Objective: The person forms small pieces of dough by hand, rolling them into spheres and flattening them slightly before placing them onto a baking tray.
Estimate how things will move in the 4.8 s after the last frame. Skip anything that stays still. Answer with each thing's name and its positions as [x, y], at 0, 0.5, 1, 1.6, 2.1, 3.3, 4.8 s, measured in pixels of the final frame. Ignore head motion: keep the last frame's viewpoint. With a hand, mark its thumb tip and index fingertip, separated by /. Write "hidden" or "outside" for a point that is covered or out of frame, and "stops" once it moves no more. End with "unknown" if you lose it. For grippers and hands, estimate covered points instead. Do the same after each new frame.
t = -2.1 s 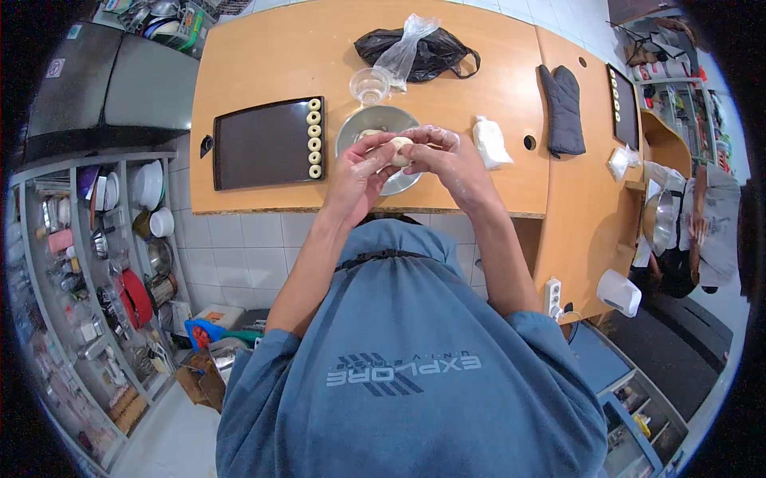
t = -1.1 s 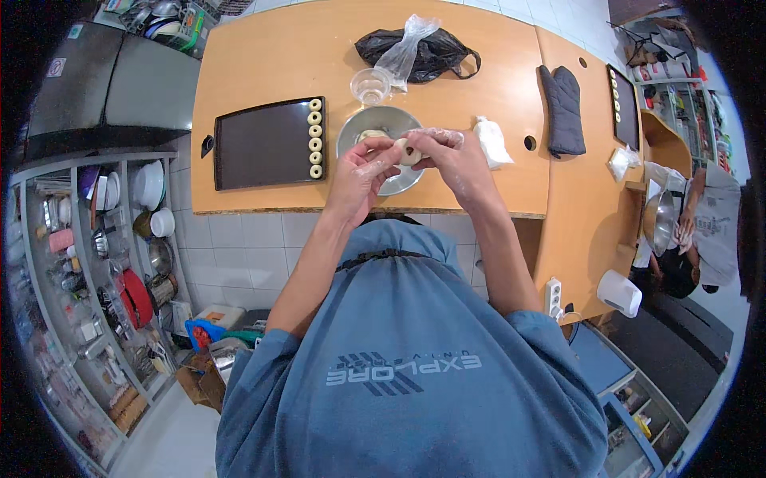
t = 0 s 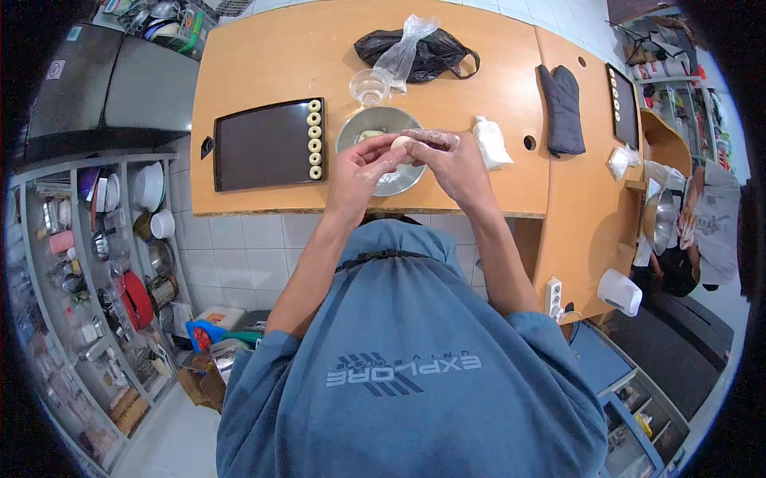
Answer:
left hand: [397, 150]/[401, 137] [397, 146]/[401, 138] [396, 146]/[399, 131] [388, 144]/[399, 136] [377, 141]/[391, 135] [387, 145]/[391, 130] [382, 147]/[391, 139]

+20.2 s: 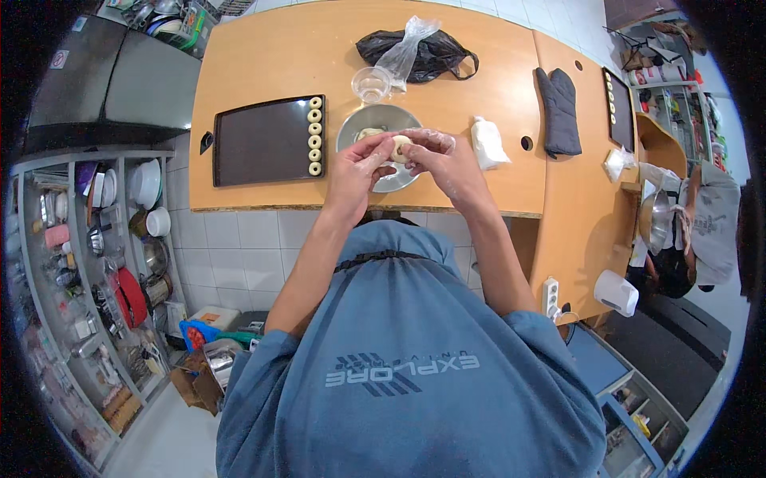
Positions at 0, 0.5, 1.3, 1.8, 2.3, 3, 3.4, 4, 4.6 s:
left hand: [386, 142]/[396, 136] [395, 147]/[398, 132] [396, 146]/[395, 128] [391, 144]/[400, 136] [391, 141]/[401, 132] [389, 140]/[397, 136] [399, 150]/[404, 140] [395, 144]/[401, 135] [385, 140]/[394, 135]

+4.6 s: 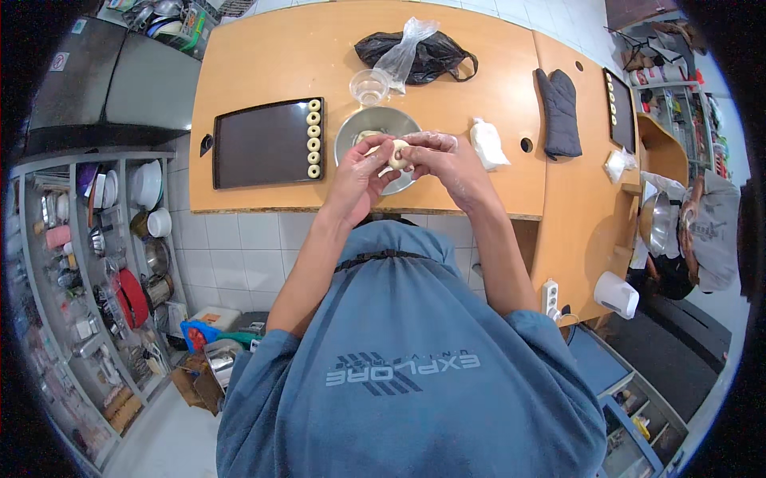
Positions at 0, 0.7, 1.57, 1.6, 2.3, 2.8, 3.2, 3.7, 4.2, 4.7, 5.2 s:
right hand: [407, 151]/[400, 147] [407, 146]/[401, 143] [412, 147]/[409, 141] [413, 147]/[410, 140] [411, 150]/[408, 145] [412, 145]/[407, 137] [410, 142]/[408, 135] [409, 141]/[406, 138] [413, 136]/[407, 137] [410, 140]/[403, 135] [407, 144]/[403, 140]

